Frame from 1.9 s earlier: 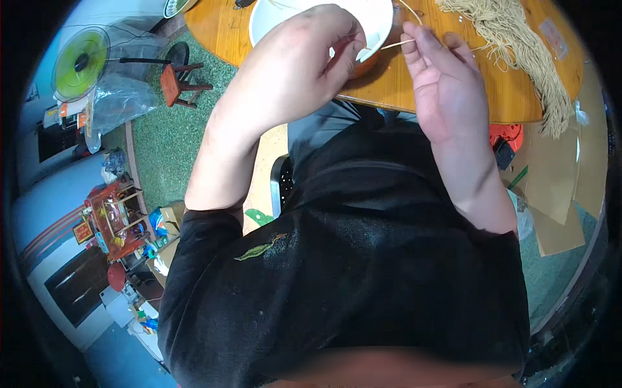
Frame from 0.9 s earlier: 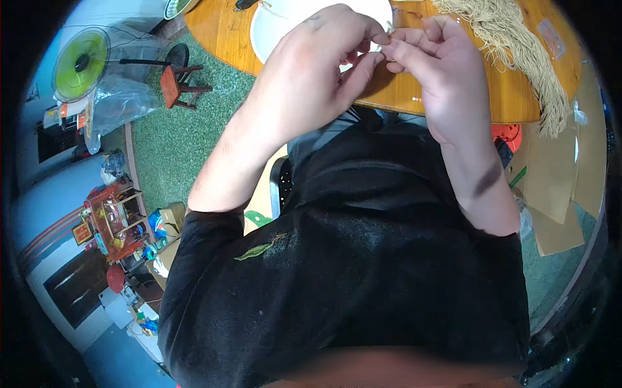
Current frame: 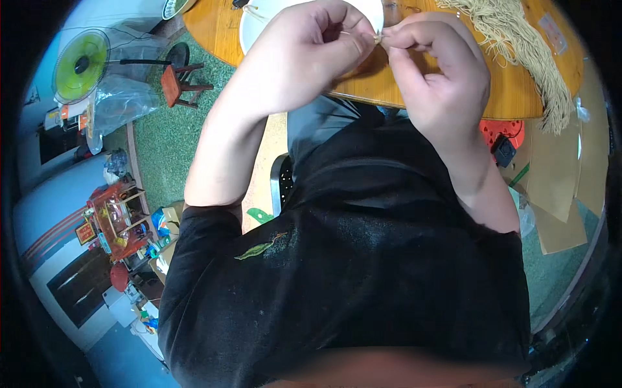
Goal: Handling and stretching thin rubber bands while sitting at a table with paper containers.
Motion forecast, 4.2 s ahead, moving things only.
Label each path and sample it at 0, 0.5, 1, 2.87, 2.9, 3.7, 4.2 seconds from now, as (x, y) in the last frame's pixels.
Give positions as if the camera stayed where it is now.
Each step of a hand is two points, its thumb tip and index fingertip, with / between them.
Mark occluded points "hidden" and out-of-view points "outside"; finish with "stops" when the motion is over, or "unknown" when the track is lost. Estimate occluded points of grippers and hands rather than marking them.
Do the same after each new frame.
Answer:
thin beige string: (378, 37) (374, 32) (366, 29) (371, 44) (371, 44) (357, 24) (360, 33)
left hand: (373, 43)/(373, 45) (366, 32)/(370, 41) (349, 7)/(348, 21) (359, 19)/(348, 21) (359, 20)/(349, 21) (344, 17)/(340, 8) (338, 13)/outside
right hand: (393, 43)/(399, 37) (385, 42)/(387, 34) (383, 49)/(388, 47) (396, 46)/(391, 25) (394, 49)/(388, 29) (384, 37)/(371, 30) (376, 32)/(370, 27)

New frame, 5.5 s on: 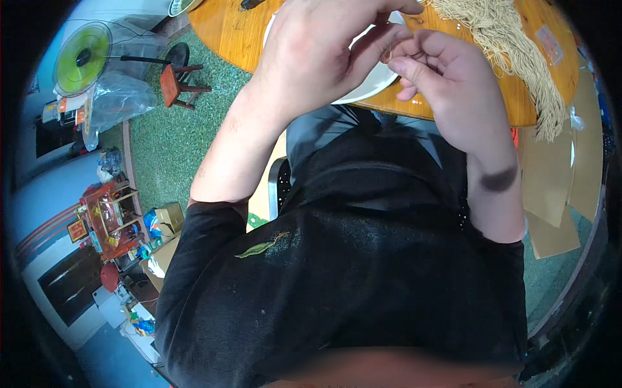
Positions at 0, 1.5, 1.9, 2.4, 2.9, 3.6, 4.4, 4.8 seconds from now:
orange paper bucket with white interior: (336, 47) (342, 55) (344, 56) (344, 52) (344, 46) (335, 51) (403, 55) (446, 8)
thin beige string: (390, 52) (418, 61) (418, 82) (409, 87) (411, 91) (403, 96) (334, 73) hidden
left hand: (403, 29)/(414, 15) (409, 69)/(404, 54) (412, 67)/(417, 52) (410, 78)/(412, 71) (404, 75)/(410, 75) (381, 63)/(376, 57) (370, 65)/(369, 54) outside
right hand: (397, 58)/(385, 54) (425, 70)/(422, 58) (418, 93)/(421, 90) (414, 106)/(418, 99) (413, 107)/(415, 103) (405, 101)/(436, 118) (411, 155)/(510, 65) (420, 89)/(535, 53)

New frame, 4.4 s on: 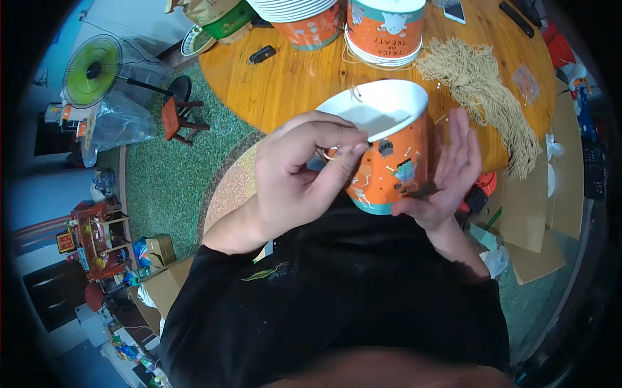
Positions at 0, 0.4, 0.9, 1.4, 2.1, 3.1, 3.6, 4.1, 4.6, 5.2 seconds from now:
orange paper bucket with white interior: (381, 144) (421, 92) outside (389, 9) (387, 45) stops
thin beige string: hidden hidden hidden hidden hidden hidden (447, 116) (441, 119) (384, 144) (364, 159)
left hand: (357, 147)/(357, 139) (346, 50)/(352, 46) (340, 35)/(339, 27) outside unknown
right hand: (389, 211)/(476, 128) (398, 157)/(494, 120) outside (385, 31)/outside (283, 36)/outside (367, 60)/(376, 31) (462, 95)/(462, 89) (453, 118)/(456, 117) (396, 146)/(401, 142) (367, 161)/(372, 156)

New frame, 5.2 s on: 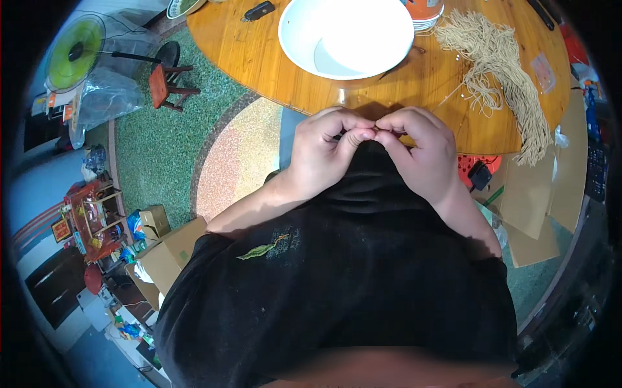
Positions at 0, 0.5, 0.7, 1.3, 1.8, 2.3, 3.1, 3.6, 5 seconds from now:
orange paper bucket with white interior: (346, 31) (346, 31) (343, 25) (338, 71) (335, 68) (323, 61) (314, 48) (342, 33) (353, 38)
thin beige string: (377, 129) (407, 120) (464, 97) (427, 84) (434, 86) (424, 91) (417, 97) (426, 97) (422, 99)
left hand: (372, 133)/(368, 126) (387, 111)/(367, 76) (386, 79)/(383, 51) (316, 83)/(315, 66) (333, 91)/(330, 75) (314, 97)/(320, 84) (348, 92)/(329, 83) (338, 54)/(331, 52) (324, 63)/(330, 40)
right hand: (381, 131)/(387, 126) (409, 127)/(413, 122) (466, 114)/(455, 109) (394, 102)/(397, 97) (373, 125)/(378, 122) (357, 138)/(365, 138) (348, 142)/(354, 139) (366, 116)/(372, 115) (363, 109)/(369, 106)

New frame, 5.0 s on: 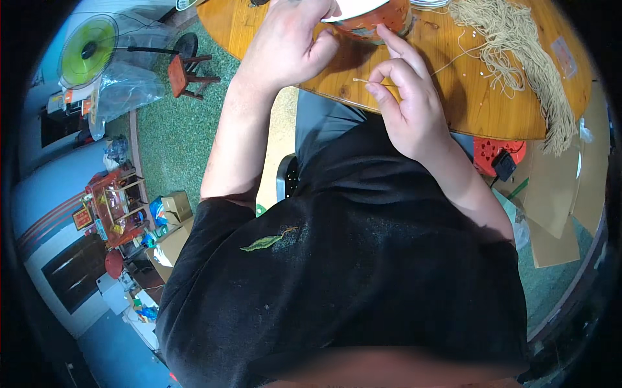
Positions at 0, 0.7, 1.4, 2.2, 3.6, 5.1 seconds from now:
orange paper bucket with white interior: (358, 12) (360, 12) (336, 18) (349, 18) (338, 18) (348, 12)
thin beige string: (435, 73) (443, 67) (407, 80) (407, 48) (390, 36) (412, 60)
left hand: (328, 37)/(331, 14) (340, 29)/(341, 11) (406, 62)/(418, 38) (358, 21)/outside (370, 36)/(367, 34) (379, 31)/(374, 29)
right hand: (372, 84)/(378, 81) (382, 78)/(387, 75) (411, 87)/(412, 91) (404, 57)/(409, 58) (388, 44)/(390, 39) (441, 61)/(443, 57)

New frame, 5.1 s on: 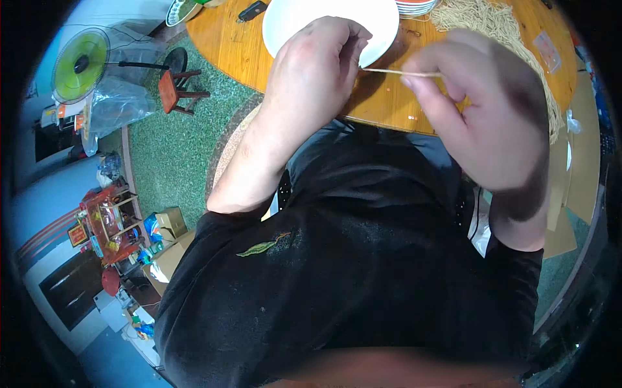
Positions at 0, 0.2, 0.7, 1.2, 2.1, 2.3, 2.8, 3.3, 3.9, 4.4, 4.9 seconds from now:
thin beige string: (394, 72) (407, 37) (410, 27) (392, 27) (389, 41) (384, 39) (377, 41) (378, 49) (380, 49) (371, 50) (366, 62)
left hand: (362, 44)/(357, 42) (362, 46)/(366, 34) (367, 57)/(370, 47) (374, 53)/(372, 52) (375, 55)/(364, 58) (374, 53)/(366, 51) (369, 53)/(362, 50) (371, 47)/(369, 40) (365, 64)/(363, 57) (346, 68)/(350, 63) (350, 99)/(354, 86)
right hand: (420, 72)/(422, 68) (393, 44)/(394, 45) (397, 31)/(398, 34) (395, 28)/(390, 24) (408, 60)/(413, 59) (383, 70)/(390, 54) (375, 61)/(376, 55) (384, 56)/(376, 56) (385, 59)/(378, 48) (410, 50)/(411, 50) (393, 37)/(394, 34)

